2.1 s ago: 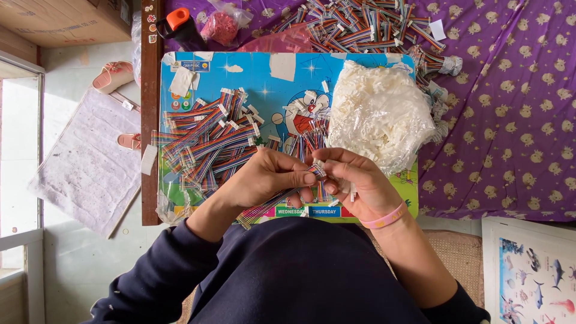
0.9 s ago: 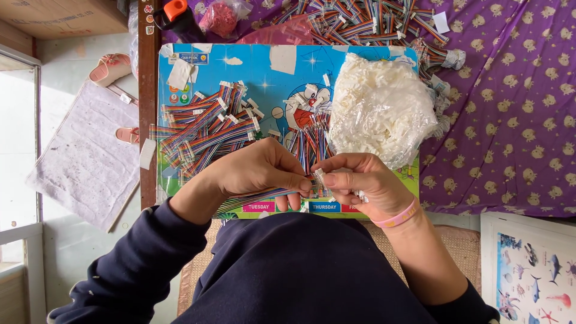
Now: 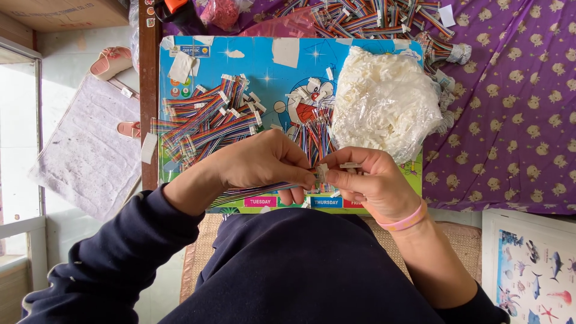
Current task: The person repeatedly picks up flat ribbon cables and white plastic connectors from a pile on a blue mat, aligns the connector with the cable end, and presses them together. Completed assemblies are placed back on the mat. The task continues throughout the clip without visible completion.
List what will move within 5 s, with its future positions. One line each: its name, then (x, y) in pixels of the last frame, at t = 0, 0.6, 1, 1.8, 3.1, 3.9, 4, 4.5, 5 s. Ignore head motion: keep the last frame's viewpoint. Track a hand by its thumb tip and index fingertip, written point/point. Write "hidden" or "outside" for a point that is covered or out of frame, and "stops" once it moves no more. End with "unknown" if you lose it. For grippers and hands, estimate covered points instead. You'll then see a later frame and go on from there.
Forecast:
multicolored ribbon cable: (268, 188) (271, 189) (266, 187) (279, 168) (216, 148) stops
white plastic connector: (323, 174) (321, 167) (310, 181) (326, 160) (262, 140) (262, 140) (262, 140) (262, 140) hidden
multicolored ribbon cable: hidden hidden hidden hidden hidden (311, 131) (313, 124) (305, 124) (297, 140)
handful of white connectors: (353, 168) (348, 168) (340, 175) hidden hidden hidden hidden hidden hidden
left hand: (312, 183)/(314, 189) (311, 178)/(311, 190) (304, 180)/(307, 195) (313, 158)/(304, 159) (296, 163)/(294, 159) (314, 159)/(318, 164) (312, 152)/(317, 158) (328, 159)/(324, 173) (296, 104)/(304, 116)
right hand: (329, 177)/(323, 166) (324, 172)/(322, 166) (316, 180)/(313, 175) (330, 161)/(325, 155) (320, 184)/(332, 181) (321, 167)/(318, 169) (323, 167)/(316, 172) (319, 176)/(321, 182) (318, 186)/(323, 198)

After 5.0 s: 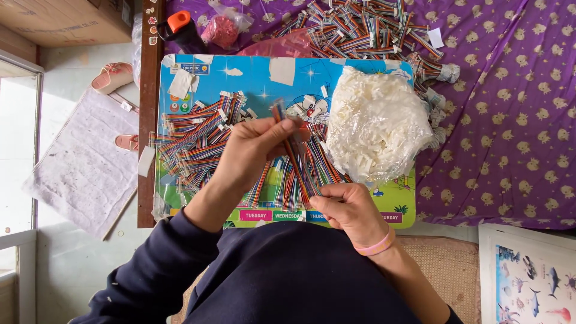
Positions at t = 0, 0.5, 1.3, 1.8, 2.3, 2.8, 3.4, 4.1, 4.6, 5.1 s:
multicolored ribbon cable: (292, 155) (308, 135) (294, 138) (293, 170) (298, 195) (299, 200) (300, 200) (298, 199) stops
left hand: (292, 122)/(299, 133) (316, 170)/(312, 183) (305, 157)/(308, 169) (295, 132)/(304, 140) (319, 167)/(318, 180) (322, 174)/(318, 187) (326, 174)/(322, 186) (322, 173)/(320, 183) (316, 171)/(315, 181) (318, 169)/(317, 179)
right hand: (313, 199)/(318, 212) (319, 191)/(325, 203) (313, 189)/(315, 198) (309, 208)/(307, 216) (337, 143)/(330, 158) (327, 146)/(323, 155) (328, 144)/(322, 154) (321, 141)/(331, 166) (333, 138)/(339, 172) (313, 143)/(314, 164)

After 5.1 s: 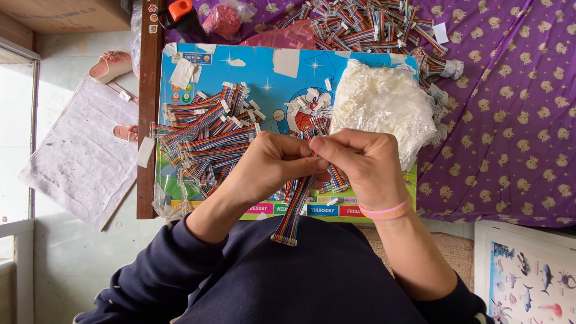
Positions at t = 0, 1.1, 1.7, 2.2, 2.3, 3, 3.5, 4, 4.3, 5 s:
multicolored ribbon cable: (299, 193) (294, 195) (288, 197) (280, 198) (280, 197) (280, 197) (280, 196) (281, 193) (282, 195) (279, 191)
white plastic connector: hidden hidden (335, 182) (333, 183) (331, 185) (332, 187) (330, 185) (331, 183) (328, 184) (322, 183)
handful of white connectors: hidden (347, 202) (358, 211) (369, 208) (367, 208) (371, 209) (370, 208) (372, 205) (360, 182) (352, 186)
left hand: (323, 164)/(321, 174) (321, 178)/(321, 191) (322, 188)/(323, 199) (316, 192)/(315, 203) (316, 194)/(315, 202) (317, 195)/(316, 204) (316, 190)/(319, 200) (316, 190)/(321, 196) (315, 191)/(316, 199) (313, 193)/(313, 204)
right hand: (318, 137)/(318, 158) (327, 165)/(311, 156) (330, 188)/(322, 189) (341, 187)/(330, 178) (339, 189)/(329, 179) (339, 194)/(331, 183) (336, 192)/(328, 180) (339, 186)/(331, 178) (333, 188)/(328, 180) (321, 189)/(320, 185)

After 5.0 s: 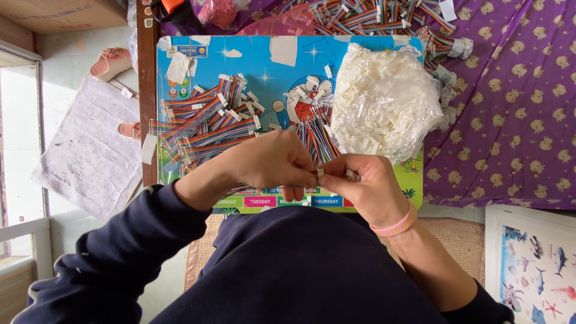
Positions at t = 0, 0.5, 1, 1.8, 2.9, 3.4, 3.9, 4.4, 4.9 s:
multicolored ribbon cable: (268, 182) (274, 177) (251, 167) (225, 157) stops
white plastic connector: (320, 173) (324, 164) (299, 154) (271, 143) hidden hidden hidden hidden hidden
multicolored ribbon cable: hidden hidden hidden (311, 149) (306, 137) (307, 183) stops
handful of white connectors: (353, 176) hidden hidden hidden hidden hidden (368, 175) (368, 174) (362, 176)
left hand: (312, 183)/(313, 195) (309, 174)/(302, 193) (304, 158)/(304, 177) (309, 156)/(324, 159) (307, 102)/(310, 118) (336, 162)/(331, 177) (333, 161)/(332, 173) (339, 157)/(339, 172) (334, 156)/(336, 170)
right hand: (321, 180)/(319, 176) (324, 167)/(321, 160) (327, 157)/(322, 154) (319, 165)/(327, 173) (321, 195)/(337, 212) (337, 129)/(339, 158) (338, 127)/(327, 143) (343, 128)/(331, 136) (344, 130)/(331, 136)

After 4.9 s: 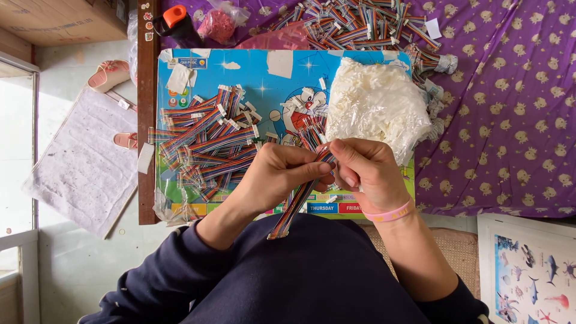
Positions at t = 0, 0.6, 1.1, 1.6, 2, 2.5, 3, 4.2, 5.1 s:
multicolored ribbon cable: (299, 193) (292, 183) (278, 199) (277, 205) (272, 201) (270, 200) (270, 198) (273, 193) (268, 195)
white plastic connector: hidden hidden (321, 170) (323, 193) (326, 187) (326, 187) (324, 188) (321, 180) (318, 184)
handful of white connectors: (356, 186) (358, 182) (343, 193) (351, 197) (358, 200) (359, 201) (359, 201) (353, 182) (347, 188)
left hand: (328, 167)/(330, 181) (319, 155)/(323, 162) (312, 187)/(314, 190) (312, 203)/(316, 203) (311, 200)/(312, 201) (314, 197)/(315, 198) (312, 196)/(314, 201) (309, 192)/(310, 201) (303, 191)/(305, 206)
right hand: (337, 142)/(326, 148) (346, 133)/(328, 130) (328, 175)/(320, 152) (321, 187)/(313, 183) (334, 187)/(327, 183) (335, 189)/(326, 183) (330, 191)/(321, 181) (323, 183)/(322, 178) (318, 188)/(315, 186)

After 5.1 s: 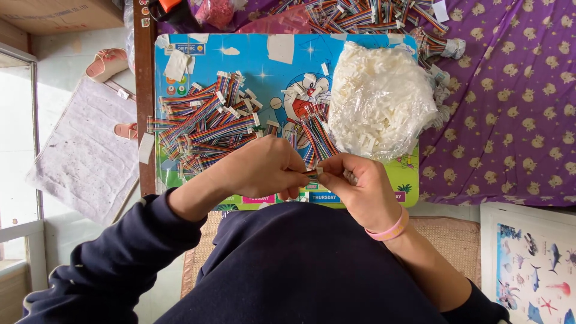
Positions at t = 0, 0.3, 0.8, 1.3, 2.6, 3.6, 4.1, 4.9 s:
multicolored ribbon cable: (268, 184) (268, 179) (265, 183) (265, 182) (212, 161) stops
white plastic connector: (320, 173) (318, 172) (315, 174) (312, 174) (227, 132) stops
multicolored ribbon cable: hidden hidden hidden hidden (317, 133) (324, 114) (297, 129) (303, 185)
left hand: (305, 180)/(306, 195) (307, 180)/(306, 196) (304, 176)/(299, 188) (303, 174)/(296, 183) (316, 158)/(332, 156) (329, 157)/(342, 174) (298, 110)/(310, 121) (330, 158)/(330, 170)
right hand: (320, 176)/(317, 175) (317, 176)/(317, 175) (318, 174)/(317, 171) (316, 173)/(315, 172) (332, 165)/(335, 177) (326, 167)/(333, 189) (310, 181)/(328, 207) (336, 134)/(331, 145)

